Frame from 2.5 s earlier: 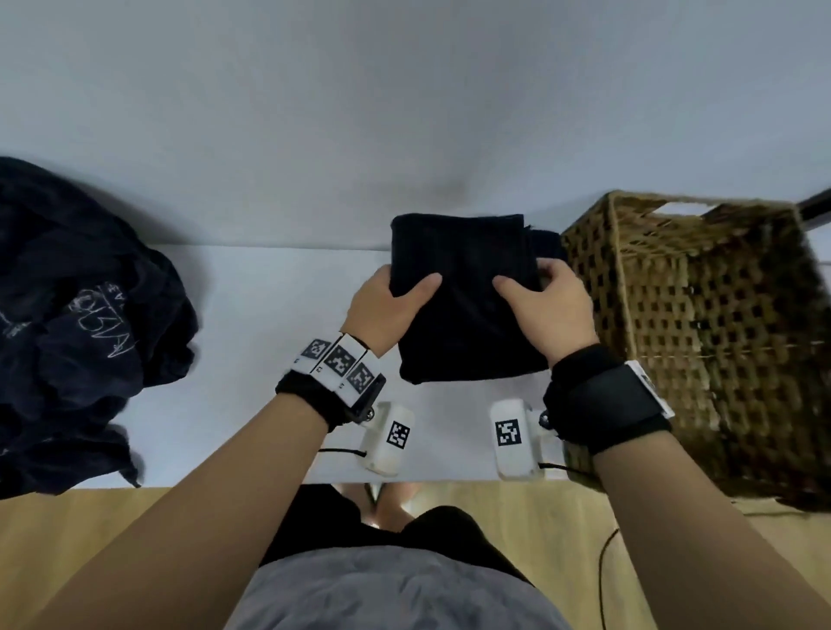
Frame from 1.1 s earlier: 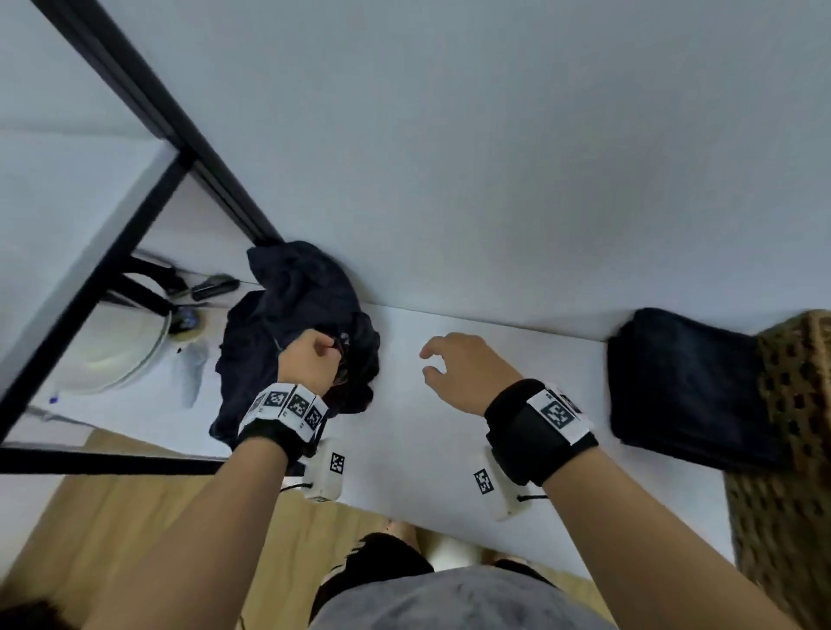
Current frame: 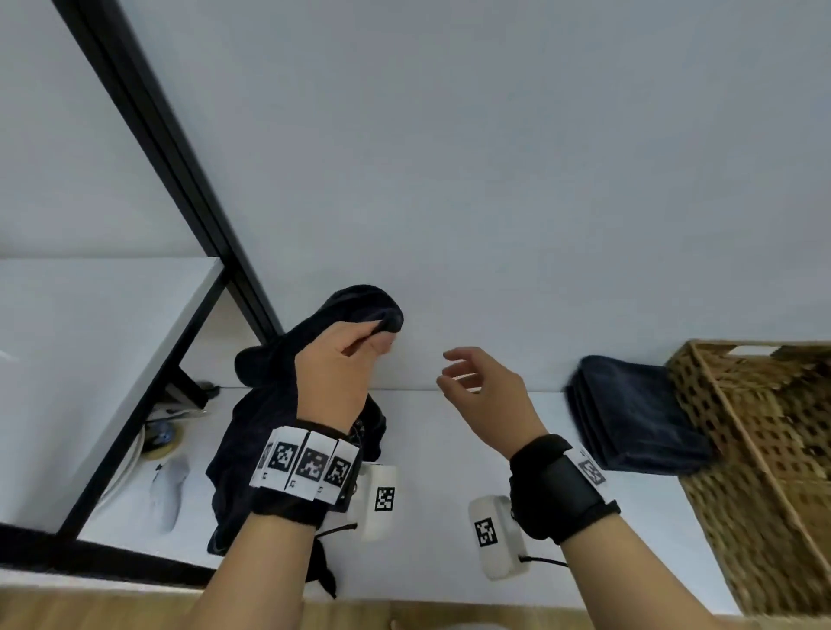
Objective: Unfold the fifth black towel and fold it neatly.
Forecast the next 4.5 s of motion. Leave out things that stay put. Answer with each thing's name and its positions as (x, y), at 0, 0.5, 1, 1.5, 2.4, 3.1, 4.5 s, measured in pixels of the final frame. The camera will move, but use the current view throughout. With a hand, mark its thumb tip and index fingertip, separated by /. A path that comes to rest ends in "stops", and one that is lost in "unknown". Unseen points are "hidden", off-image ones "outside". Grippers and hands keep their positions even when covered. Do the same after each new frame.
black towel: (312, 357) (708, 569) (692, 615) outside (496, 485) (499, 490) (464, 509)
left hand: (390, 333)/(391, 323) (576, 430)/(594, 447) (414, 426)/(415, 439) (429, 376)/(428, 380) (443, 442)/(433, 431) (428, 521)/(422, 521) (397, 514)/(389, 526)
right hand: (440, 376)/(441, 358) (582, 449)/(588, 446) (818, 534)/(796, 556) (734, 590)/(732, 590) (532, 529)/(545, 510) (561, 536)/(567, 521) (486, 504)/(490, 462)

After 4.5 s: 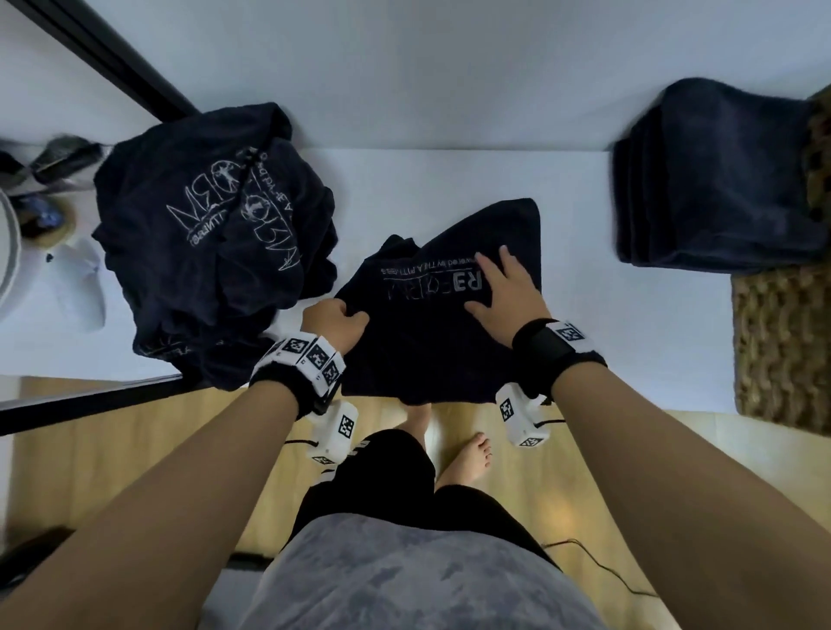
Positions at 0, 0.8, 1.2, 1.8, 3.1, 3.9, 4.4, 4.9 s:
black towel: (435, 318) (438, 311) (445, 301) (444, 293) (455, 279) (453, 283) (461, 318) (459, 297)
left hand: (358, 314)/(347, 328) (391, 218)/(385, 236) (405, 240)/(406, 220) (407, 249)/(389, 199) (379, 327)/(372, 329) (342, 372)/(337, 404) (322, 324)/(314, 333) (312, 213)/(332, 197)
right hand: (470, 302)/(482, 251) (478, 301)/(499, 239) (485, 302)/(510, 243) (491, 280)/(530, 219) (526, 372)/(540, 376) (539, 412)/(554, 408) (604, 360)/(595, 378) (616, 249)/(604, 237)

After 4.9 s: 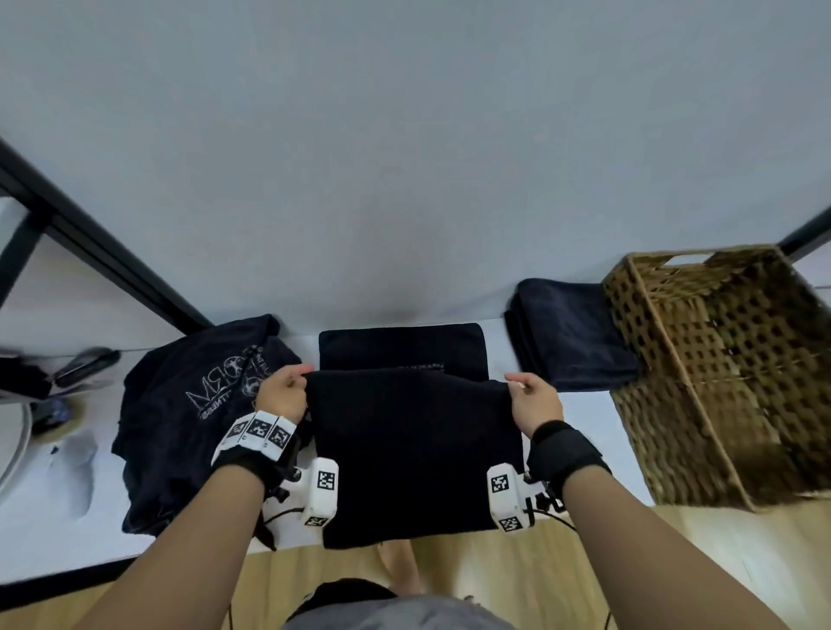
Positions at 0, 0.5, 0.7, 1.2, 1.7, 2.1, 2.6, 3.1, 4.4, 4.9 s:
black towel: (410, 435) (415, 432) (415, 429) (417, 432) (426, 446) (418, 440) (418, 434) (416, 403) (402, 379) (425, 374)
left hand: (295, 385)/(310, 371) (327, 480)/(324, 475) (340, 528)/(320, 528) (338, 542)/(335, 549) (317, 517)/(315, 512) (349, 570)/(354, 540) (360, 540)/(352, 536) (323, 460)/(325, 427) (342, 340)/(340, 340) (324, 369)/(324, 370)
right hand: (513, 384)/(504, 377) (521, 483)/(525, 472) (519, 516)/(539, 533) (527, 522)/(525, 544) (540, 491)/(543, 482) (520, 501)/(514, 472) (524, 466)/(526, 474) (522, 412)/(539, 427) (463, 341)/(471, 348) (505, 354)/(511, 356)

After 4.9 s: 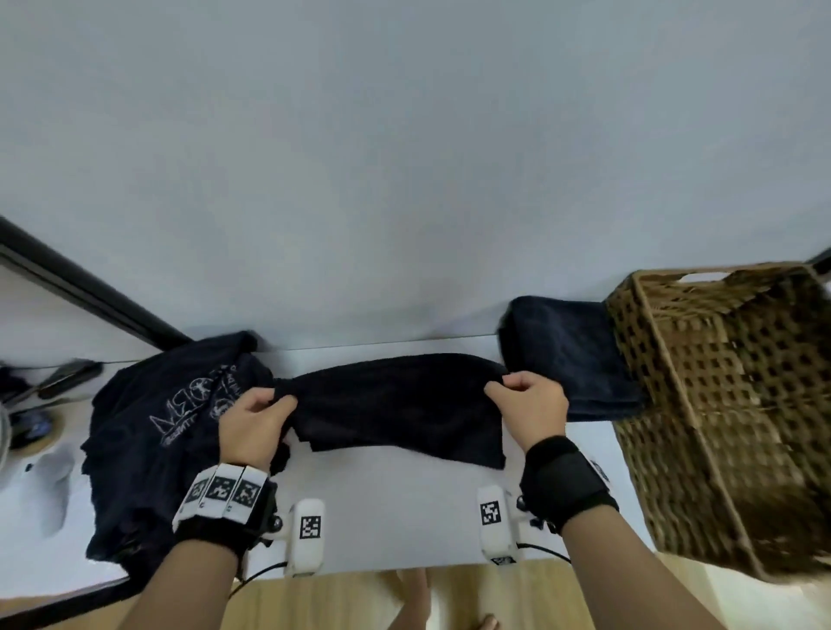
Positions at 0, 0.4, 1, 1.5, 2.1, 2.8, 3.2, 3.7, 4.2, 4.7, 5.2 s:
black towel: (400, 405) (467, 555) hidden hidden hidden (339, 469) (377, 566) (379, 526) (377, 459) (382, 445) (388, 494)
left hand: (292, 396)/(290, 398) (210, 360)/(206, 360) unknown
right hand: (489, 384)/(495, 387) (588, 329)/(602, 343) unknown

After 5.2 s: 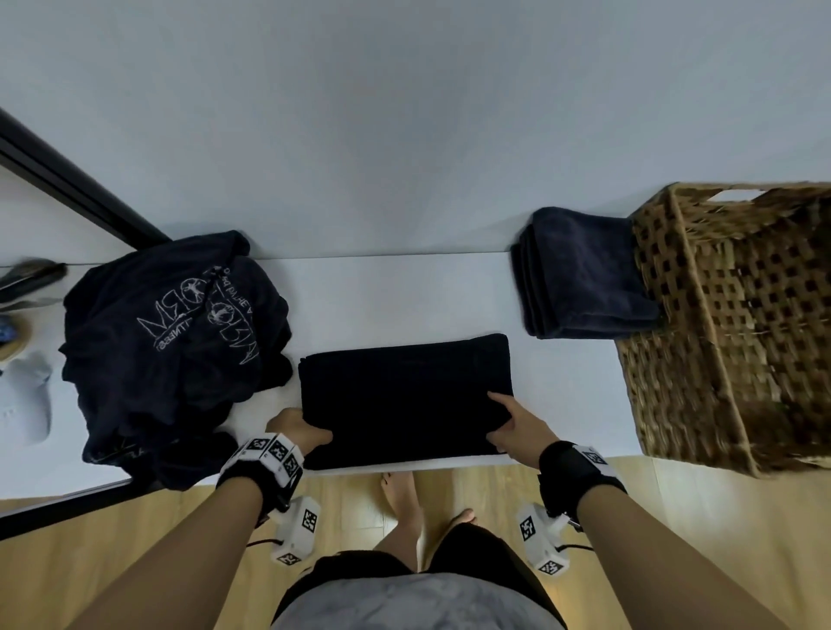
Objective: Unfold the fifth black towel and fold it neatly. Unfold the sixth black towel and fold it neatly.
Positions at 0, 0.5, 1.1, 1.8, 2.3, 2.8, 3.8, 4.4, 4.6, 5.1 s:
black towel: (406, 401) (426, 400) (458, 400) (461, 400) (550, 403) (595, 393) (586, 397) stops
black towel: (171, 340) (171, 340) (171, 340) (171, 340) (171, 340) (171, 340) (186, 331) (189, 326) (182, 326) (211, 250)
left hand: (329, 437)/(317, 440) (370, 415)/(370, 380) (438, 409)/(446, 400) (430, 396)/(407, 393) (528, 406)/(502, 405) (560, 391)/(542, 397) (128, 347)/(108, 363) (120, 340)/(71, 323) (132, 341)/(129, 331) (33, 75)/outside
right hand: (487, 434)/(488, 393) (471, 429)/(474, 393) (469, 391)/(466, 389) (473, 391)/(486, 387) (565, 395)/(574, 390) (601, 419)/(599, 395) (288, 357)/(279, 363) (266, 328)/(246, 333) (299, 331)/(281, 332) (384, 257)/(364, 252)

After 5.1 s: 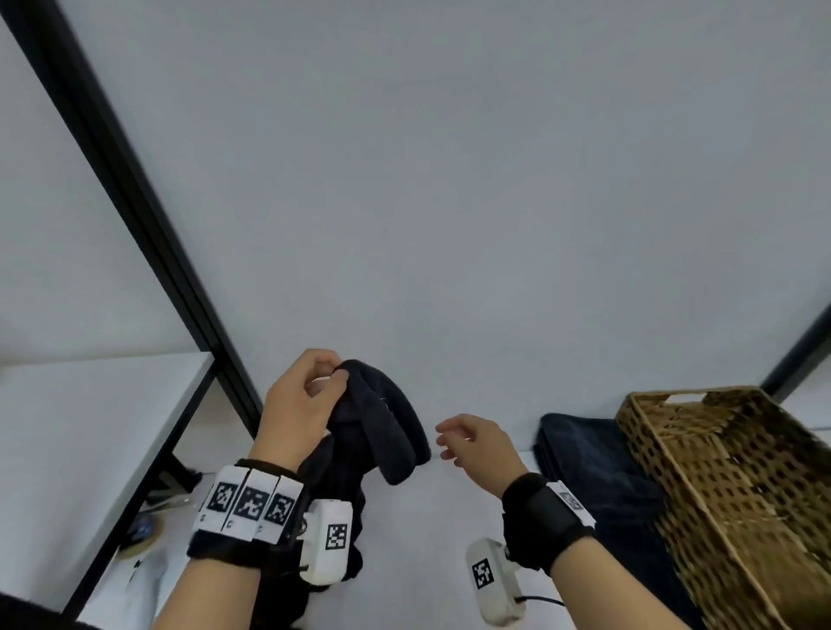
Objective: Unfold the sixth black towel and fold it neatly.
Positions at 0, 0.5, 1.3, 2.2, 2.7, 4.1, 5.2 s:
black towel: (364, 435) (463, 417) (461, 550) (456, 465) (442, 414) (449, 570) (466, 578)
left hand: (344, 372)/(347, 368) (443, 259)/(457, 257) (362, 524)/(369, 522) (380, 420)/(375, 421) (339, 365)/(338, 368) outside/(427, 572) (399, 497)/(395, 496)
right hand: (447, 438)/(436, 435) (544, 401)/(541, 385) (564, 534)/(556, 513) (544, 394)/(537, 363) (568, 382)/(554, 341) outside (490, 596)/(504, 547)

